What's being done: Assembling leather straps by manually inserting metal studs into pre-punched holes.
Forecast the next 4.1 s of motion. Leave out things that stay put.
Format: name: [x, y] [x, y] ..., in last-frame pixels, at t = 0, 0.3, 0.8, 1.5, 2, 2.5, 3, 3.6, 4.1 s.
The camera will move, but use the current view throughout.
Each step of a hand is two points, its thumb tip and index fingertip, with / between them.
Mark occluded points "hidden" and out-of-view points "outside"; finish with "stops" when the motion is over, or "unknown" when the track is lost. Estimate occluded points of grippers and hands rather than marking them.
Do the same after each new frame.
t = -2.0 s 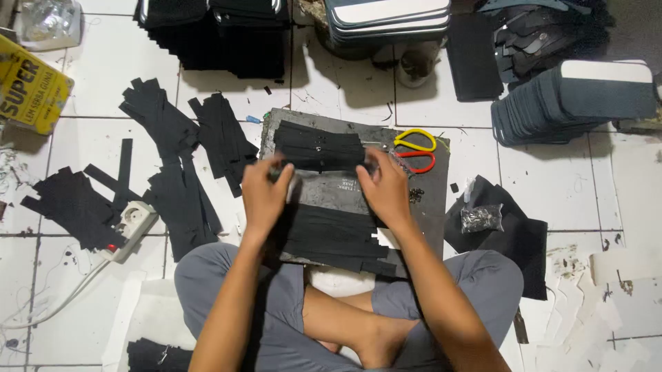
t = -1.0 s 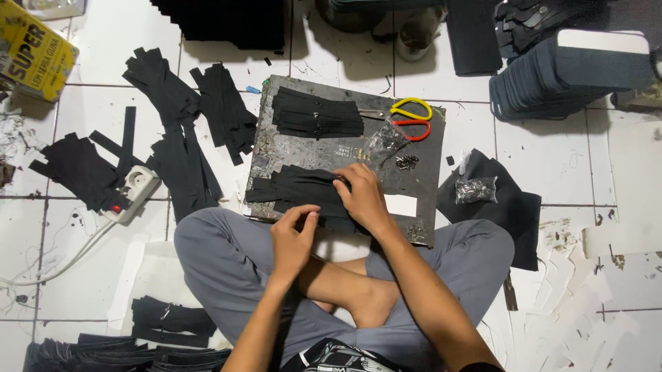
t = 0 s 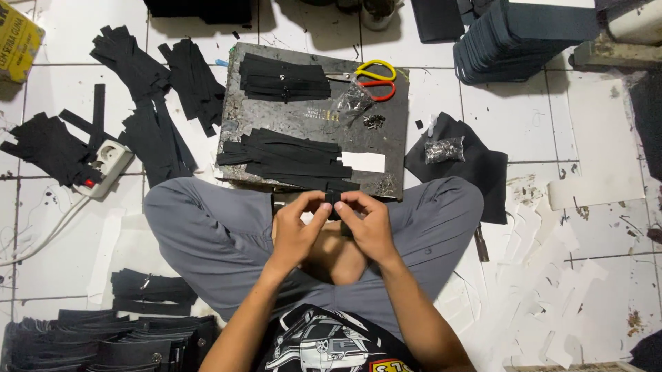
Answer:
black fabric strip: [332, 199] [331, 206] [332, 210] [333, 197] [332, 200] [347, 194] [358, 187] [361, 179] [353, 180]
left hand: [327, 208]/[328, 199] [330, 206]/[330, 205] [329, 203]/[332, 202] [331, 200]/[331, 196] [333, 200]/[332, 195] [348, 183]/[349, 180] [355, 178]/[358, 177] [359, 171]/[362, 171] [348, 172]/[352, 170]
right hand: [336, 206]/[336, 200] [334, 206]/[332, 199] [338, 201]/[336, 200] [338, 199]/[345, 179] [337, 200]/[346, 174] [383, 150]/[383, 143] [376, 137]/[378, 134] [373, 148]/[373, 145] [371, 154]/[368, 146]

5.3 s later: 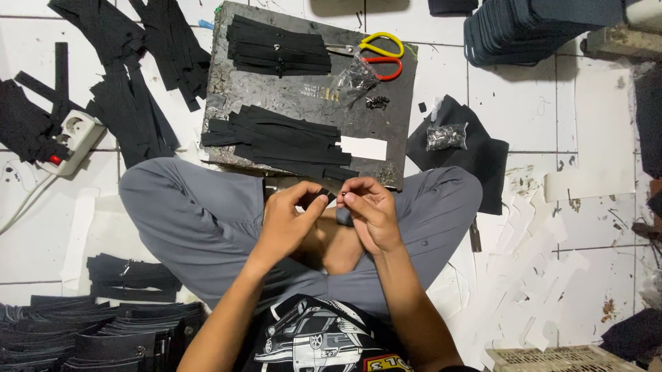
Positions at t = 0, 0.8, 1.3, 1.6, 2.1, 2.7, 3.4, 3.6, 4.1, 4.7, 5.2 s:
left hand: [322, 198]/[324, 197] [329, 201]/[326, 200] [334, 199]/[334, 197] [335, 197]/[336, 195] [333, 196]/[332, 196] [331, 199]/[332, 196] [330, 202]/[329, 198] [330, 203]/[328, 201] [335, 206]/[336, 203] [337, 193]/[338, 188] [337, 195]/[338, 191]
right hand: [349, 197]/[350, 185] [337, 201]/[344, 193] [344, 194]/[342, 183] [342, 195]/[340, 189] [344, 194]/[341, 195] [343, 197]/[344, 196] [341, 198]/[341, 199] [339, 200]/[340, 201] [340, 198]/[341, 198] [340, 188]/[338, 182] [338, 188]/[338, 184]

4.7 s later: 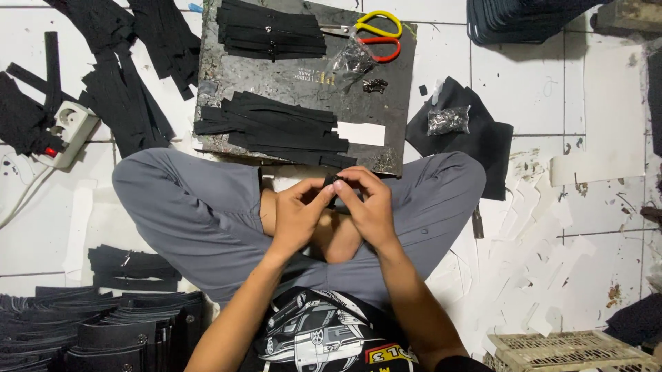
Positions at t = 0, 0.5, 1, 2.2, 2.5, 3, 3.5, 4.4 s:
black fabric strip: [334, 190] [334, 190] [333, 192] [330, 195] [331, 195] [330, 192] [325, 193] [315, 185]
left hand: [334, 188]/[335, 183] [334, 190]/[335, 186] [330, 185]/[332, 181] [330, 187]/[333, 182] [329, 189]/[335, 184] [327, 186]/[329, 180] [320, 185]/[321, 189] [304, 180]/[305, 178]
right hand: [336, 183]/[335, 177] [335, 184]/[335, 179] [332, 181]/[331, 175] [329, 181]/[328, 178] [331, 181]/[330, 180] [326, 191]/[330, 189] [322, 195]/[327, 193] [329, 199]/[326, 169]

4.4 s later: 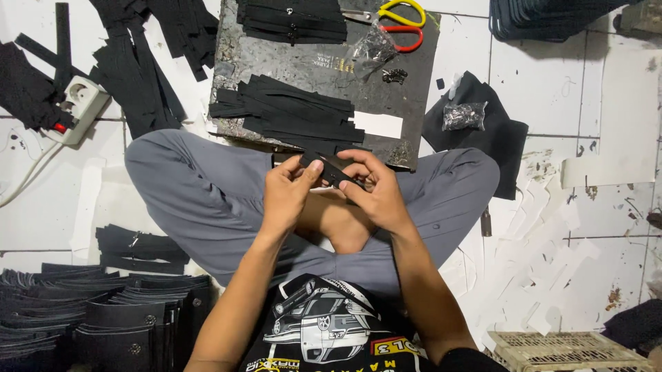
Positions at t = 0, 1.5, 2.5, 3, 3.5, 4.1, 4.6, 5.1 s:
black fabric strip: [330, 172] [328, 170] [319, 160] [326, 169] [315, 152] [303, 37] stops
small metal fastener: hidden hidden hidden hidden [316, 153] [303, 39] stops
left hand: [319, 166]/[320, 164] [322, 167]/[323, 172] [333, 178]/[332, 173] [301, 162]/[307, 169] [285, 151]/[284, 157] [258, 29]/outside [288, 134]/[293, 126] [324, 153]/[329, 143]
right hand: [343, 186]/[342, 156] [335, 181]/[331, 177] [345, 183]/[341, 151] [359, 183]/[357, 150] [361, 164]/[363, 141] [370, 29]/outside [333, 134]/[331, 118] [337, 124]/[337, 121]

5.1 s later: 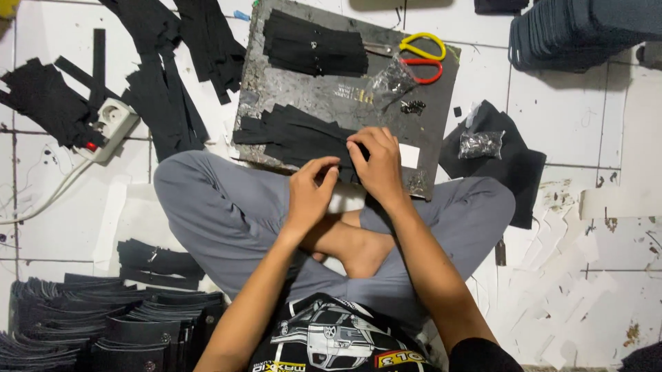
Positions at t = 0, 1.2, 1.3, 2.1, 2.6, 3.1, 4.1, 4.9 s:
black fabric strip: [333, 170] [374, 191] [377, 195] [377, 203] [384, 194] [387, 184] [378, 171] [358, 193]
small metal fastener: hidden hidden hidden hidden hidden hidden [405, 112] [381, 188]
left hand: [334, 172]/[339, 162] [372, 196]/[380, 191] [375, 201]/[380, 196] [377, 190]/[377, 188] [382, 172]/[385, 176] [392, 166]/[391, 168] [377, 157]/[378, 154] [357, 188]/[362, 183]
right hand: [348, 144]/[348, 141] [383, 189]/[383, 178] [380, 188]/[382, 182] [381, 192]/[382, 184] [395, 181]/[395, 177] [398, 168]/[397, 165] [408, 117]/[407, 111] [392, 182]/[382, 179]

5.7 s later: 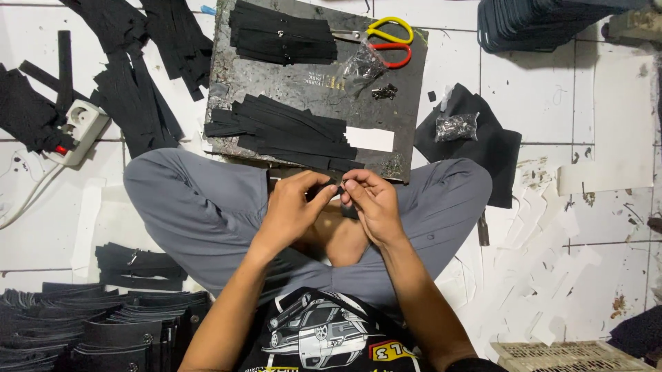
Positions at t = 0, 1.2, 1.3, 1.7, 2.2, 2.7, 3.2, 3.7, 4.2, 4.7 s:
right hand: [349, 182]/[345, 176] [342, 185]/[339, 179] [338, 187]/[338, 178] [341, 184]/[338, 177] [338, 186]/[332, 181] [340, 186]/[333, 180] [338, 182]/[342, 165] [337, 180]/[336, 174] [338, 181]/[337, 177] [336, 184]/[335, 181]

